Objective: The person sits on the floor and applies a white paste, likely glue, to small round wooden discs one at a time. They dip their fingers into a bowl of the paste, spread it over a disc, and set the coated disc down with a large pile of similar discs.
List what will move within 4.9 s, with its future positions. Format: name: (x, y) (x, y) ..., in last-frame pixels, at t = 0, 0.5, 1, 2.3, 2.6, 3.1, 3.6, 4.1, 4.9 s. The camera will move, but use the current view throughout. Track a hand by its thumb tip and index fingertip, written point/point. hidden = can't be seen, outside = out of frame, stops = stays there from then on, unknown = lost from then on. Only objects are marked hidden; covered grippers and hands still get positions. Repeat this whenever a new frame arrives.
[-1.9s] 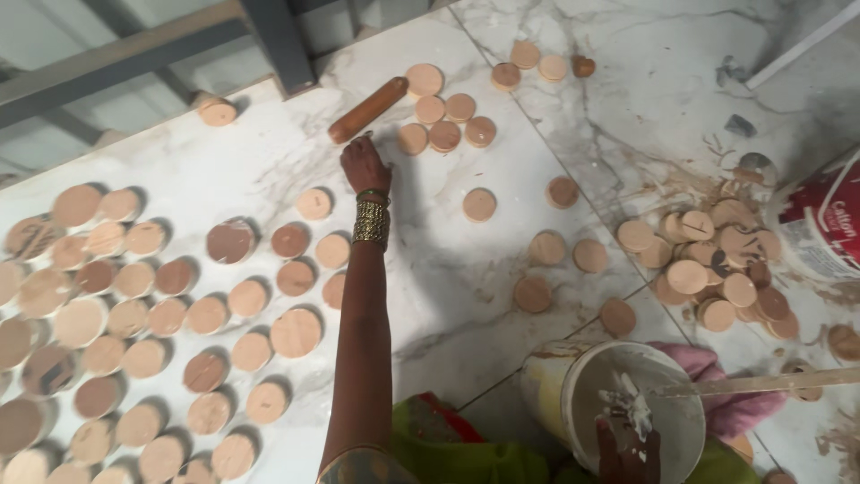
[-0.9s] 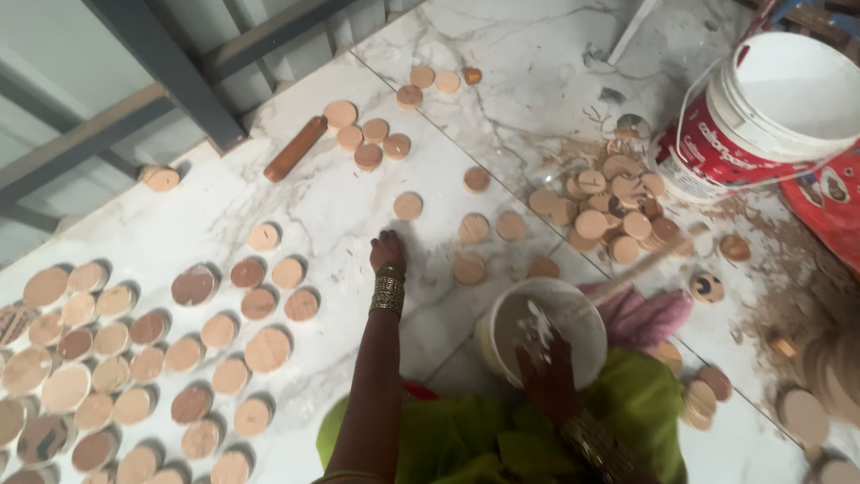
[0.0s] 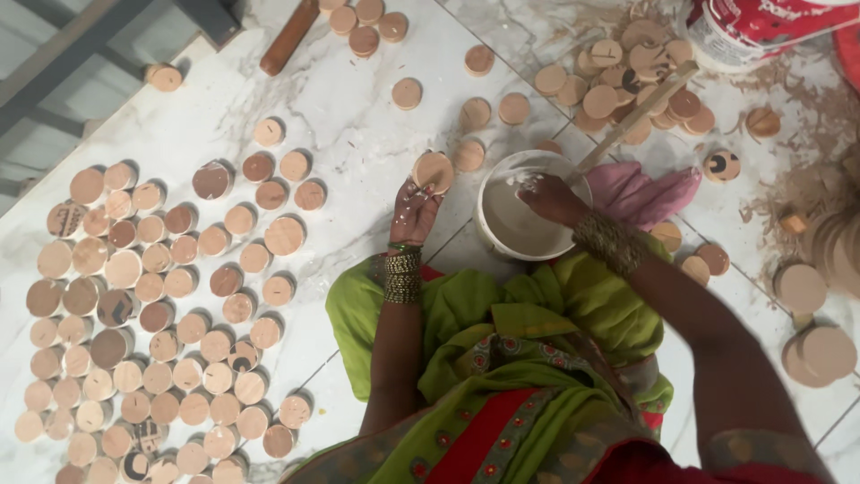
round wooden disc: (433, 172) (421, 169) (431, 175) (537, 207) (541, 210) (548, 218) (535, 219) (530, 220) (522, 227)
left hand: (434, 184)/(431, 149) (425, 168)/(421, 149) (435, 174)/(428, 156) (538, 219)/(525, 192) (541, 223)/(528, 193) (557, 234)/(545, 205) (541, 234)/(527, 207) (533, 235)/(515, 208) (516, 232)/(488, 194)
right hand: (507, 193)/(509, 184) (473, 205)/(484, 210) (482, 211)/(485, 220) (574, 207)/(569, 179) (590, 217)/(592, 172) (603, 225)/(587, 207) (606, 227)/(596, 209) (603, 235)/(585, 215) (567, 244)/(551, 211)

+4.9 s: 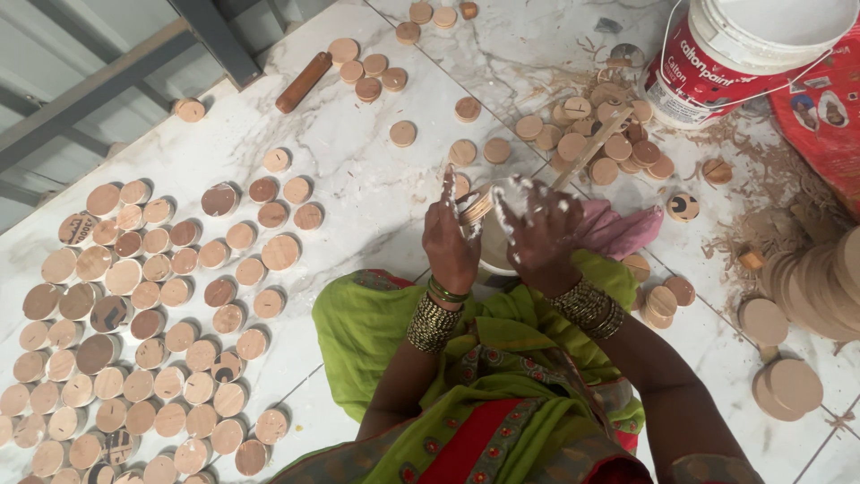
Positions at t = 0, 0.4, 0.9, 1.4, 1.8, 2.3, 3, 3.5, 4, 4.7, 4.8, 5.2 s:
round wooden disc: (476, 207) (473, 207) (463, 210) (464, 213) (472, 219) (463, 217) (461, 222) (460, 223) (452, 216) (429, 189) stops
left hand: (473, 215)/(446, 175) (471, 217)/(443, 178) (465, 215)/(429, 173) (471, 223)/(428, 182) (470, 224)/(440, 184) (472, 226)/(427, 187) (474, 230)/(426, 185) (476, 232)/(423, 191) (462, 225)/(431, 211) (431, 208)/(414, 184) (429, 206)/(413, 183) (430, 204)/(408, 181)
right hand: (515, 227)/(500, 195) (521, 219)/(511, 186) (507, 231)/(488, 205) (523, 207)/(516, 201) (500, 211)/(487, 198) (528, 222)/(511, 189) (507, 254)/(481, 227) (518, 257)/(502, 232) (531, 216)/(531, 200) (460, 219)/(463, 218) (460, 219)/(461, 218) (468, 227)/(460, 225)

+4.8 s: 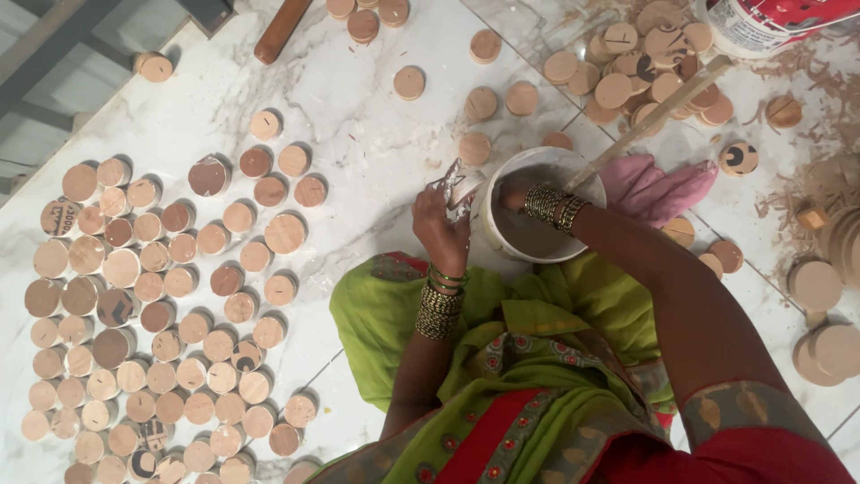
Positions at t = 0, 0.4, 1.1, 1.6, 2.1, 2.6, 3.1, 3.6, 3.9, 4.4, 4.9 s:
round wooden disc: (462, 190) (464, 191) (536, 224) (540, 217) (536, 212) (525, 205) (536, 212) (534, 217) (532, 212) (544, 215) (550, 237)
left hand: (464, 210)/(445, 185) (465, 208)/(439, 184) (530, 236)/(503, 190) (522, 229)/(512, 206) (526, 228)/(510, 185) (512, 223)/(501, 200) (520, 227)/(505, 212) (519, 227)/(508, 213) (520, 226)/(514, 205) (533, 232)/(528, 218) (552, 256)/(547, 224)
right hand: (494, 209)/(494, 206) (504, 219)/(493, 213) (611, 220)/(596, 200) (586, 226)/(579, 210) (601, 233)/(586, 206) (642, 233)/(661, 205) (607, 211)/(610, 183) (593, 216)/(592, 166) (610, 234)/(635, 205) (618, 241)/(605, 219) (610, 254)/(602, 239)

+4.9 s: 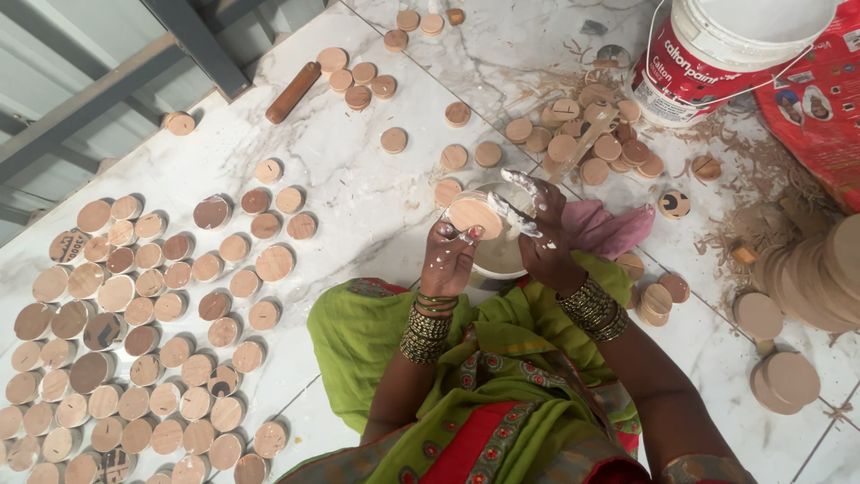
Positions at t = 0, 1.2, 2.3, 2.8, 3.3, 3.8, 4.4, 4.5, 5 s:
round wooden disc: (474, 216) (447, 213) (431, 208) (457, 219) (475, 225) stops
left hand: (476, 230)/(473, 207) (456, 226)/(440, 203) (437, 214)/(424, 200) (462, 229)/(447, 214) (486, 235)/(467, 219) (480, 227)/(459, 213) stops
right hand: (525, 234)/(514, 216) (530, 235)/(496, 223) (450, 236)/(450, 236) (530, 227)/(522, 220) (518, 251)/(519, 249) (517, 241)/(512, 225) (508, 246)/(505, 218) (504, 247)/(495, 219) (514, 238)/(515, 210)

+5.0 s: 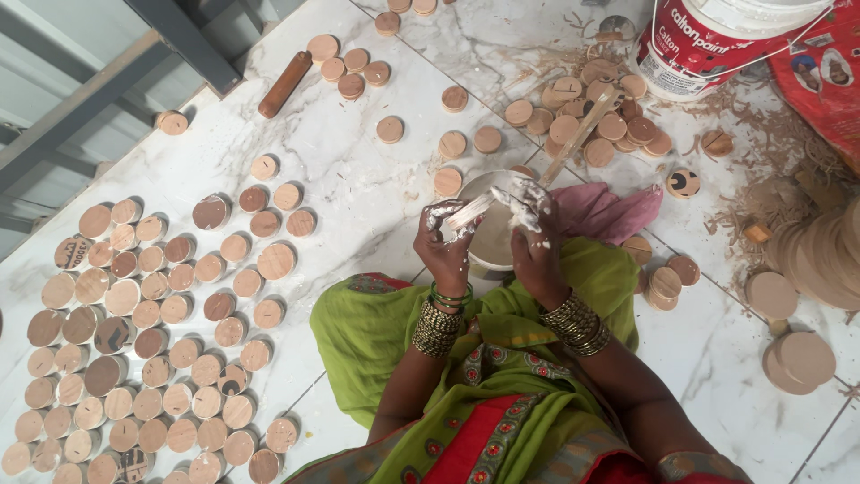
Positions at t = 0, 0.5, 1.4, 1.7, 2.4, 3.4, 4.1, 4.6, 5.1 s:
round wooden disc: (469, 212) (464, 212) (461, 215) (466, 217) (465, 210) (354, 189) (324, 202) stops
round wooden disc: (390, 129) (390, 129) (390, 129) (390, 129) (390, 129) (390, 129) (390, 129) (379, 121) (356, 153)
left hand: (479, 219)/(459, 204) (479, 221)/(460, 207) (474, 226)/(458, 206) (482, 222)/(463, 208) (468, 216)/(442, 194) (302, 175)/(302, 176) (279, 181)/(261, 202) (296, 178)/(278, 191) (300, 167)/(290, 165)
right hand: (515, 229)/(515, 200) (515, 239)/(495, 204) (513, 237)/(492, 216) (514, 245)/(491, 218) (505, 234)/(505, 213) (313, 176)/(319, 162) (279, 175)/(302, 144) (335, 118)/(348, 72) (314, 135)/(332, 101)

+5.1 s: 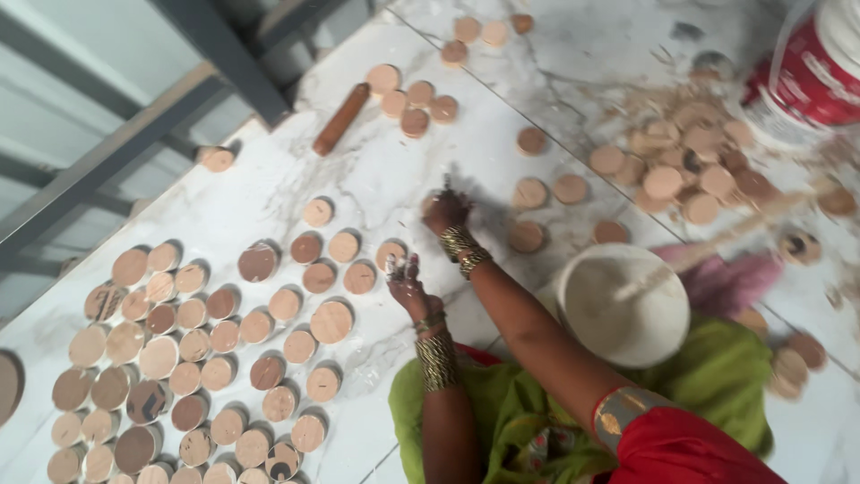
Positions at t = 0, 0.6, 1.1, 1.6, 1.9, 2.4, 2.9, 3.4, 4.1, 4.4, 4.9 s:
round wooden disc: (434, 206) (472, 266) (495, 277) (508, 272) (508, 276) (563, 298) (599, 308) (607, 309) stops
left hand: (406, 252)/(390, 244) (495, 303)/(493, 291) (539, 310)/(530, 291) (537, 300)/(526, 278) (545, 309)/(532, 287) (634, 362)/(619, 338) (721, 392)/(699, 368) (732, 400)/(707, 377) (734, 410)/(714, 383) (745, 414)/(729, 392) (745, 415)/(727, 393)
right hand: (417, 207)/(439, 166) (511, 318)/(510, 251) (595, 316)/(598, 317) (571, 317)/(589, 330) (586, 322)/(586, 332) (721, 342)/(704, 324) (765, 403)/(767, 361) (738, 375)/(726, 352) (783, 429)/(777, 406) (736, 381)/(732, 354) (748, 386)/(747, 358)

